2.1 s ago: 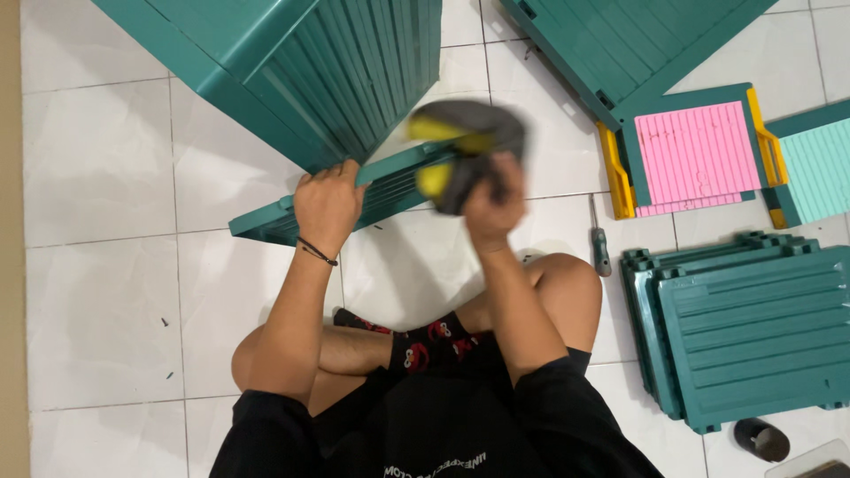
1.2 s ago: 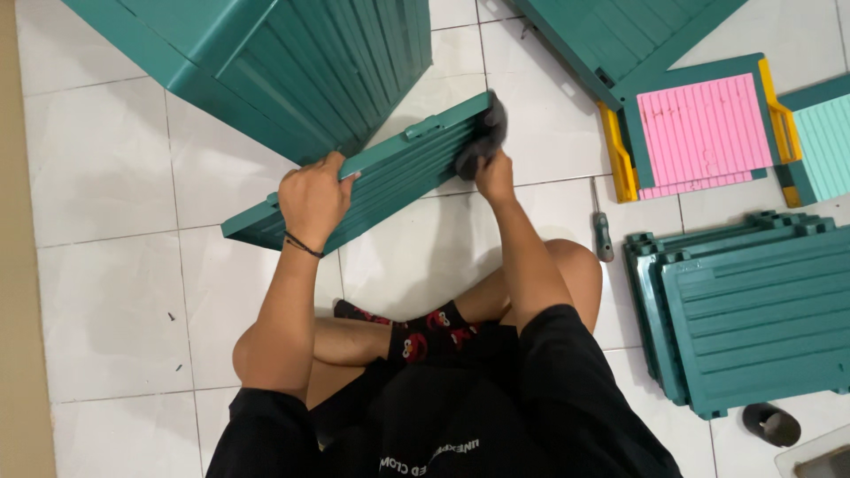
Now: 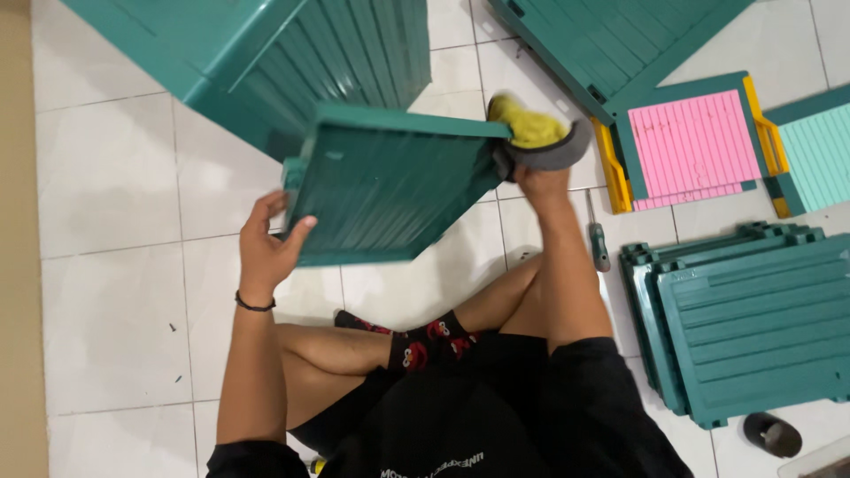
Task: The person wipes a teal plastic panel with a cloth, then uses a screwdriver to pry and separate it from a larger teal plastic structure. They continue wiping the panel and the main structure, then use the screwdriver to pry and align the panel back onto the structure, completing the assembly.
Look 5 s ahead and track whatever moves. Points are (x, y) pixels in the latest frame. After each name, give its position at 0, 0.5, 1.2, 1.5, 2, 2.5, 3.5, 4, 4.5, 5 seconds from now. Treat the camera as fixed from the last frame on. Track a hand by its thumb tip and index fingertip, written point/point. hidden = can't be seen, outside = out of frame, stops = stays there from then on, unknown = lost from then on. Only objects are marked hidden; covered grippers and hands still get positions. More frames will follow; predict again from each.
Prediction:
teal ribbed plastic panel: (385, 179) (414, 179) (417, 180) (397, 189) (432, 177) (453, 180) (402, 209) (395, 215) (413, 217) (501, 212)
grey and yellow cloth: (538, 135) (547, 109) (476, 126) (507, 133) (516, 152) (438, 183) (526, 185) (481, 170) (495, 208) hidden
left hand: (313, 214)/(285, 188) (326, 200)/(321, 189) (359, 198)/(347, 187) (351, 201)/(347, 195) (348, 206)/(343, 201) (372, 221)/(355, 190) (306, 246)/(296, 248) (306, 254)/(293, 263) (309, 256)/(298, 270) (475, 321)/(471, 327)
right hand: (522, 150)/(512, 134) (523, 131)/(514, 111) (483, 156)/(470, 147) (420, 162)/(410, 127) (556, 120)/(525, 124) (432, 168)/(426, 169) (559, 165)/(556, 156) (494, 141)/(502, 144) (539, 190)/(525, 191) (543, 280)/(548, 261)

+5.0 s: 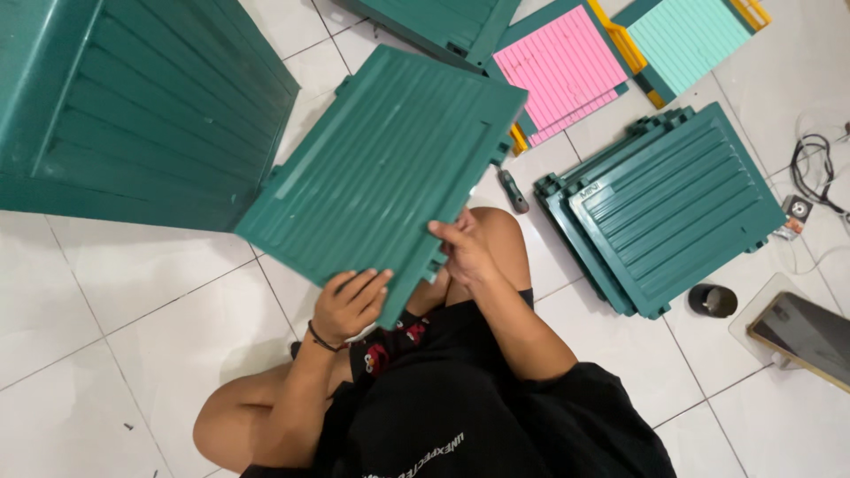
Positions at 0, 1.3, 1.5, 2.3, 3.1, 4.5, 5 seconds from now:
teal ribbed plastic panel: (385, 179) (654, 192) (631, 177) stops
grey and yellow cloth: hidden (379, 185) (379, 185) (379, 185) (358, 164) (331, 46) outside
large teal plastic cabinet: (133, 109) (133, 109) (133, 109) (54, 88) (50, 108) (30, 135) (16, 107)
left hand: (382, 289)/(378, 296) (193, 282)/(168, 275) (124, 283)/(67, 283) outside (64, 188)/outside (24, 332)/outside (69, 293)/outside
right hand: (430, 225)/(433, 206) (671, 247)/(690, 256) (674, 221)/(706, 222) (355, 168)/(353, 149) (329, 181)/(331, 167) (295, 79)/(300, 76) outside

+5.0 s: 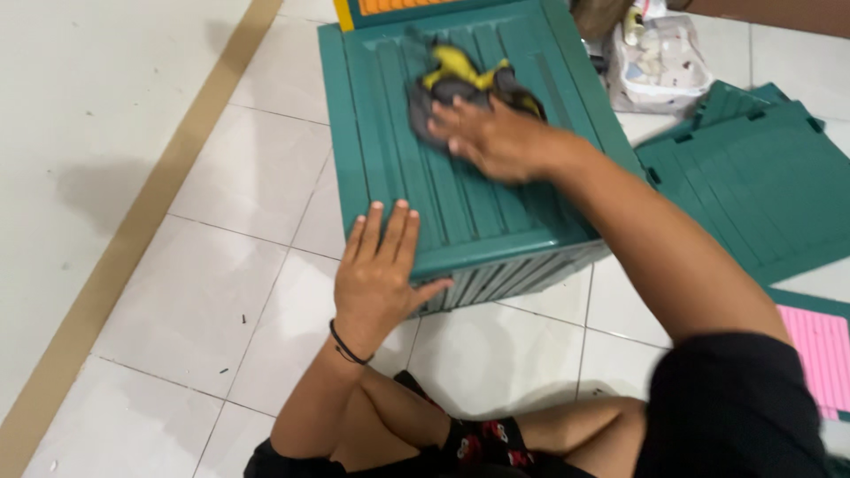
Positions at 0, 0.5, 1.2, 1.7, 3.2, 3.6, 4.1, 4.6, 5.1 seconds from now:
grey and yellow cloth: (465, 90) (456, 97) (371, 53) (467, 94) (596, 289) (553, 264) (533, 261) (539, 250) (522, 278)
large teal plastic cabinet: (478, 153) (468, 147) (476, 137) (473, 142) (525, 226) (538, 233) (550, 203) (575, 191) (560, 165)
left hand: (448, 286)/(411, 215) (444, 274)/(380, 204) (443, 273)/(370, 212) (448, 277)/(374, 218) (430, 285)/(378, 229) (422, 293)/(384, 235) (439, 286)/(395, 236) (539, 220)/(534, 144) (523, 231)/(553, 172)
right hand: (453, 148)/(433, 124) (454, 151)/(435, 133) (352, 78)/(335, 62) (480, 151)/(456, 131) (622, 307)/(632, 300) (543, 289)/(547, 287) (540, 268)/(549, 265) (553, 246)/(563, 241) (533, 264)/(534, 263)

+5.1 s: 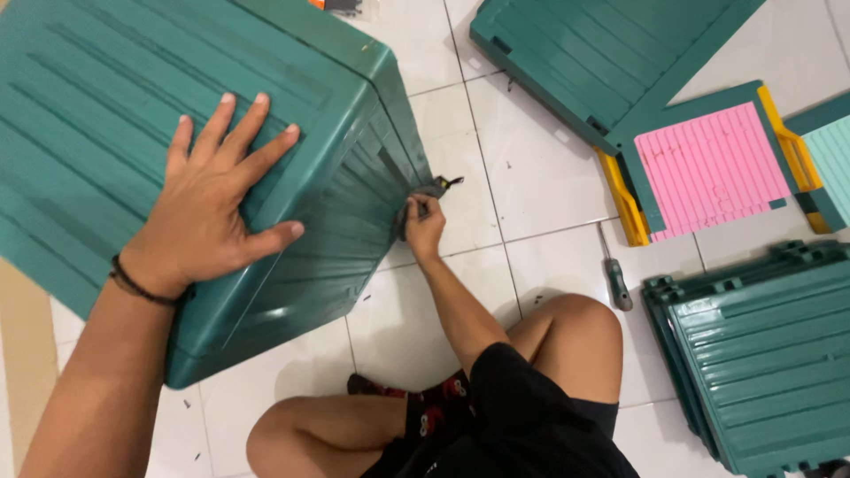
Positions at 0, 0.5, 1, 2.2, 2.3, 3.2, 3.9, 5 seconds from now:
grey and yellow cloth: (422, 199) (428, 148) (437, 116) (367, 184) (346, 143) (364, 210) (350, 215) (367, 254)
large teal plastic cabinet: (226, 166) (252, 147) (258, 159) (225, 191) (225, 195) (228, 203) (252, 200) (234, 206)
left hand: (298, 234)/(294, 133) (298, 228)/(302, 130) (301, 220)/(302, 122) (277, 155)/(285, 108) (277, 154)/(287, 108) (277, 153)/(286, 106) (283, 144)/(290, 105) (279, 145)/(286, 111)
right hand: (410, 196)/(412, 193) (433, 154)/(434, 153) (405, 153)/(410, 149) (364, 196)/(366, 184) (339, 200)/(339, 188) (359, 235)/(357, 225) (315, 265)/(321, 248) (361, 273)/(365, 267)

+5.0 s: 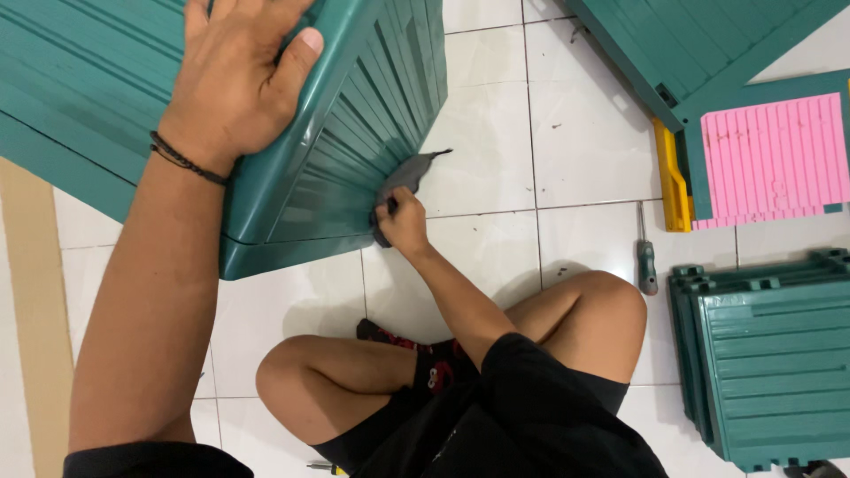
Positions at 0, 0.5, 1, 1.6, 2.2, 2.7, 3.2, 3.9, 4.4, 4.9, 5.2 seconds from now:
grey and yellow cloth: (401, 189) (383, 164) (372, 203) (387, 232) (429, 216) (437, 283) (494, 184) (543, 130) stops
large teal plastic cabinet: (252, 119) (257, 127) (264, 149) (271, 176) (287, 174) (277, 188) (262, 114) (192, 131) (194, 139) (121, 121) (107, 104)
green-handled screwdriver: (645, 255) (645, 255) (645, 255) (645, 255) (645, 255) (645, 255) (645, 255) (647, 227) (593, 271) hidden hidden
left hand: (309, 41)/outside (307, 39)/(311, 43) unknown
right hand: (383, 203)/(388, 197) (344, 209)/(347, 200) (354, 226)/(362, 207) (373, 239)/(381, 228) (438, 223)/(436, 213) (430, 305)/(412, 292) (515, 217)/(495, 205) (641, 228)/(665, 210) (594, 220)/(596, 211) (313, 299)/(292, 255) (279, 266)/(266, 217)

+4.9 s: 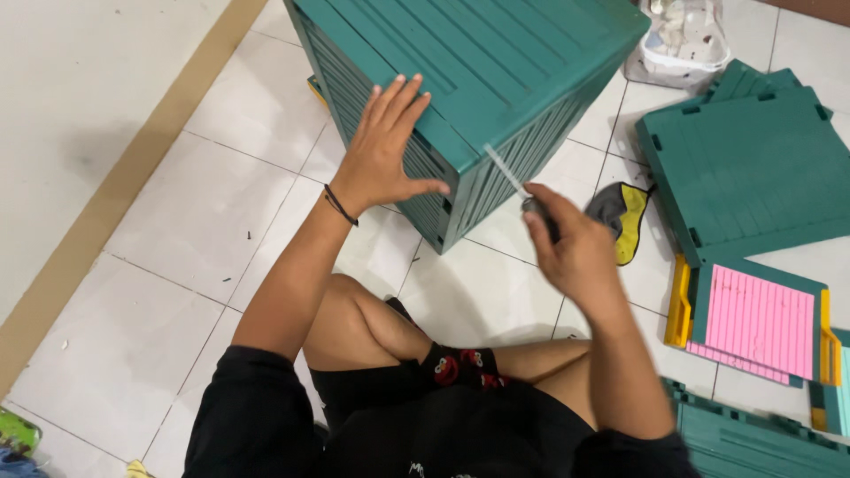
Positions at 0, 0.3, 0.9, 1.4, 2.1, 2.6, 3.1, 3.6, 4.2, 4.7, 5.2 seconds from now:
large teal plastic cabinet: (465, 93) (454, 84) (451, 79) (453, 76) (436, 93) (455, 119) (463, 116) (453, 126) (453, 130) (455, 108) (453, 64)
green-handled screwdriver: (525, 197) (529, 148) (498, 111) (543, 130) (525, 138) (529, 198) (533, 198) (508, 194) (489, 206) (545, 158) (452, 64)
left hand: (449, 196)/(428, 97) (464, 195)/(434, 110) (478, 206)/(442, 118) (478, 202)/(443, 128) (462, 195)/(435, 129) (458, 198)/(428, 135) (458, 201)/(424, 133) (453, 195)/(413, 134) (441, 201)/(410, 133) (387, 168)/(366, 70) (431, 168)/(400, 84)
right hand: (525, 211)/(529, 183) (535, 179)/(531, 159) (536, 174)/(542, 180) (530, 179)/(522, 162) (513, 145)/(509, 144) (493, 237)/(498, 210) (499, 242)/(497, 210) (473, 231)/(475, 198) (456, 244)/(463, 212) (502, 193)/(500, 171) (482, 98)/(476, 99)

